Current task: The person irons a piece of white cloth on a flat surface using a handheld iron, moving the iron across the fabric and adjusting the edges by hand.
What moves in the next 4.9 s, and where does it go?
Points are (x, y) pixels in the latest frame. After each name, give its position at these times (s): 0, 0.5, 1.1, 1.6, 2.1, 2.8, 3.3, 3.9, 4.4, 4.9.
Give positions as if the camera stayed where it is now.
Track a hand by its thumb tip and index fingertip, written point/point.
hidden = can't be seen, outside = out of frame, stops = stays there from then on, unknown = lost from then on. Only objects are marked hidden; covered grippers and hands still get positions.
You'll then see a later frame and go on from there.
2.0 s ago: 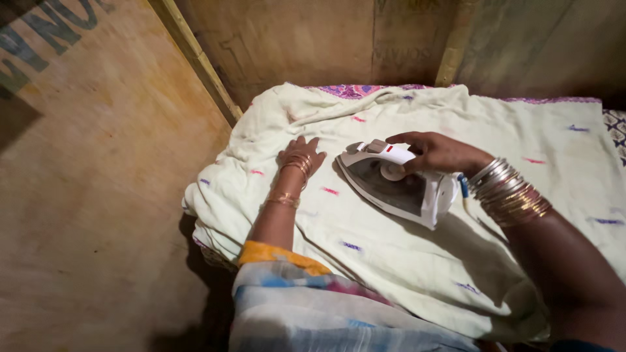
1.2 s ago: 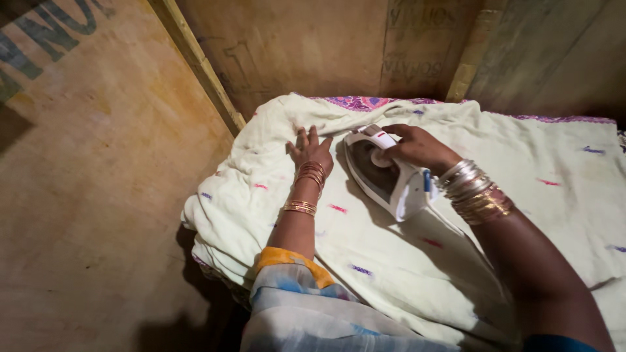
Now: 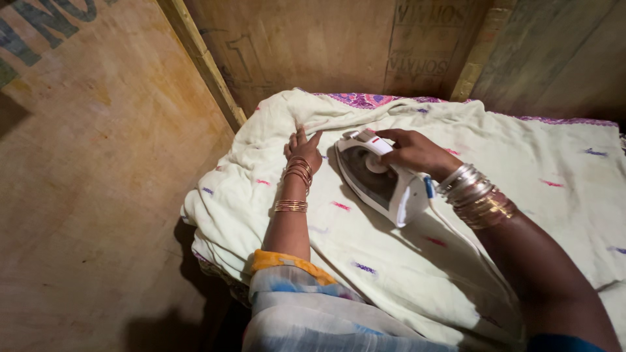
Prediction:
white and grey electric iron: (379, 177) (381, 179) (408, 219) (411, 224) (441, 224) (436, 200) (416, 205) (422, 184) (447, 198) (460, 195)
left hand: (314, 152)/(320, 131) (315, 152)/(319, 131) (414, 201)/(398, 165) (414, 207)/(401, 165) (449, 214)/(452, 173) (450, 182)/(446, 148) (426, 189)/(426, 155) (440, 164)/(437, 131) (467, 182)/(468, 146) (481, 180)/(482, 141)
right hand: (379, 162)/(376, 137) (379, 163)/(381, 138) (438, 184)/(433, 164) (505, 230)/(524, 208) (505, 233)/(514, 206) (502, 235)/(511, 206) (499, 236)/(508, 206) (500, 232)/(511, 203) (500, 233)/(513, 203) (505, 229)/(522, 200)

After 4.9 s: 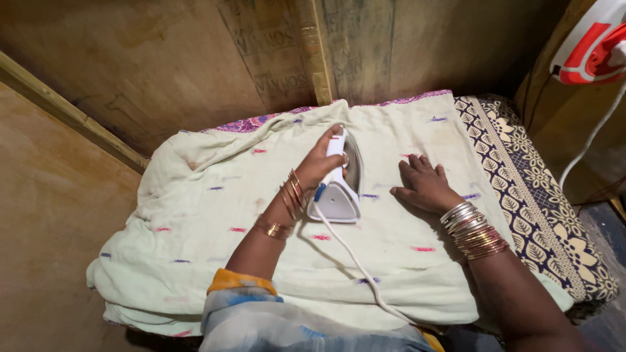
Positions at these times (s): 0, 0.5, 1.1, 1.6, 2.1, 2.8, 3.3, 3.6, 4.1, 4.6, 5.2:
white and grey electric iron: (337, 178) (357, 181) (369, 178) (386, 166) (388, 177) (406, 153) (412, 166) (425, 149) (408, 176) (428, 167) (434, 171)
left hand: (345, 160)/(341, 126) (364, 164)/(366, 130) (379, 162)/(375, 127) (398, 146)/(398, 112) (400, 163)/(401, 129) (419, 136)/(420, 102) (426, 149)/(429, 115) (440, 130)/(441, 96) (422, 161)/(424, 126) (445, 152)/(450, 116) (451, 155)/(455, 117)
right hand: (394, 193)/(402, 163) (400, 189)/(410, 160) (410, 178)/(422, 150) (413, 172)/(429, 142) (440, 157)/(442, 132) (446, 156)/(448, 132) (456, 147)/(454, 143) (463, 147)/(465, 124) (459, 156)/(458, 133) (477, 153)/(475, 128) (486, 154)/(488, 122)

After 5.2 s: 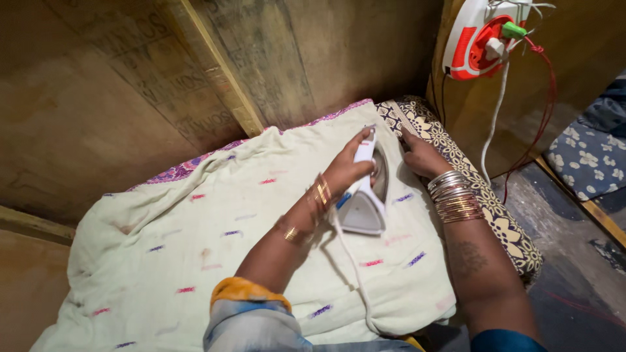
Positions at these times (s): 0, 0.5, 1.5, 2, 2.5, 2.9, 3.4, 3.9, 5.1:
white and grey electric iron: (363, 185) (371, 214) (343, 210) (342, 166) (314, 229) (315, 221) (317, 184) (295, 223) (280, 221)
left hand: (373, 167)/(370, 131) (380, 200)/(379, 160) (349, 194)/(347, 157) (349, 148)/(342, 114) (317, 219)/(316, 178) (317, 208)/(317, 169) (321, 168)/(315, 133) (296, 211)/(292, 170) (279, 208)/(277, 172)
right hand: (409, 156)/(404, 126) (406, 155)/(401, 128) (393, 163)/(382, 141) (390, 161)/(380, 146) (389, 163)/(378, 146) (371, 167)/(374, 145) (357, 176)/(364, 148) (359, 177)/(365, 150) (341, 199)/(342, 168)

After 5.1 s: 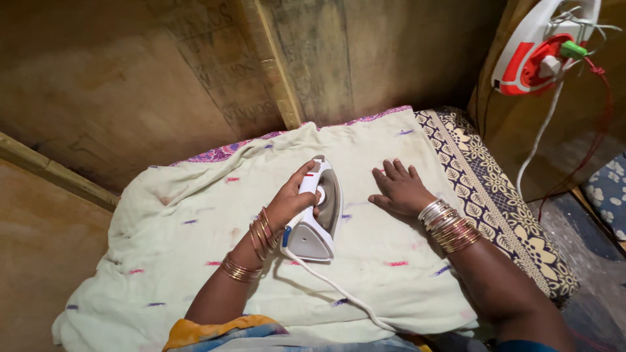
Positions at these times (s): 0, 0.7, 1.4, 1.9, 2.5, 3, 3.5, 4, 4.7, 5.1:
white and grey electric iron: (313, 211) (317, 184) (306, 202) (308, 193) (298, 225) (294, 236) (286, 263) (292, 222) (276, 235) (293, 211)
left hand: (315, 198)/(314, 164) (319, 167)/(315, 137) (306, 188)/(303, 156) (309, 176)/(303, 145) (299, 209)/(296, 174) (300, 219)/(296, 181) (290, 252)/(290, 209) (296, 206)/(290, 172) (275, 223)/(270, 187) (293, 196)/(291, 162)
right hand: (372, 199)/(376, 169) (375, 199)/(377, 169) (376, 199)/(377, 169) (376, 200)/(377, 169) (375, 198)/(378, 169) (377, 197)/(381, 169) (340, 228)/(336, 201) (330, 196)/(324, 176) (330, 196)/(327, 175) (333, 190)/(337, 168)

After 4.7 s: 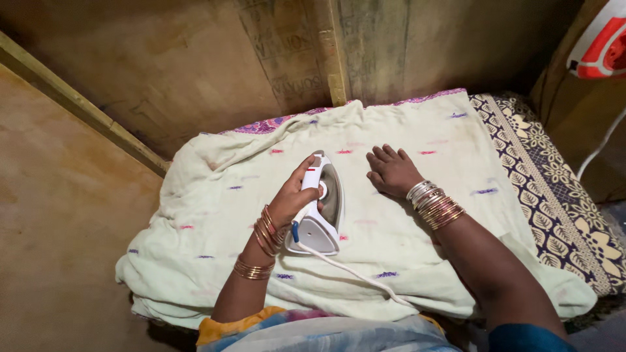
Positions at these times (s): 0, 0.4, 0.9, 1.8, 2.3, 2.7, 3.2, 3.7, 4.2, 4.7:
white and grey electric iron: (317, 205) (334, 184) (345, 167) (340, 195) (345, 189) (347, 218) (369, 179) (362, 212) (380, 188) (379, 191)
left hand: (318, 193)/(314, 159) (337, 169)/(336, 136) (350, 149)/(344, 118) (342, 181)/(342, 148) (351, 174)/(348, 141) (351, 207)/(355, 169) (378, 164)/(374, 130) (367, 202)/(367, 164) (389, 174)/(388, 140) (385, 180)/(382, 144)
right hand: (370, 175)/(369, 154) (373, 170)/(379, 148) (379, 165)/(384, 144) (380, 165)/(384, 145) (380, 165)/(383, 145) (386, 164)/(383, 145) (398, 158)/(399, 139) (404, 153)/(403, 136) (406, 153)/(407, 135) (425, 146)/(427, 128)

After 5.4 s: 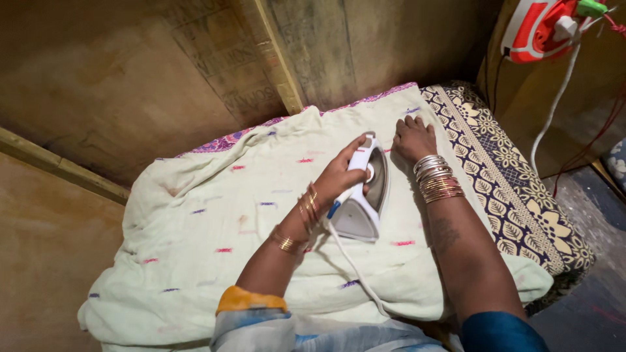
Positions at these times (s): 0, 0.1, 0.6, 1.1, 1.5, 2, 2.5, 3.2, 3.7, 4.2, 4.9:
white and grey electric iron: (360, 190) (365, 179) (358, 202) (361, 192) (374, 170) (374, 168) (389, 171) (461, 191) (445, 146) (467, 180) (439, 130)
left hand: (366, 175)/(367, 138) (372, 163)/(370, 127) (364, 190)/(360, 151) (369, 178)/(367, 140) (382, 156)/(377, 119) (345, 147)/(334, 129) (341, 166)/(335, 147) stops
right hand: (397, 138)/(400, 125) (397, 137)/(399, 122) (399, 135)/(400, 121) (400, 135)/(402, 120) (406, 134)/(407, 121) (370, 143)/(384, 114) (383, 145)/(395, 116) (468, 166)/(480, 140) (448, 118)/(457, 101) (470, 153)/(479, 127) (439, 99)/(446, 84)

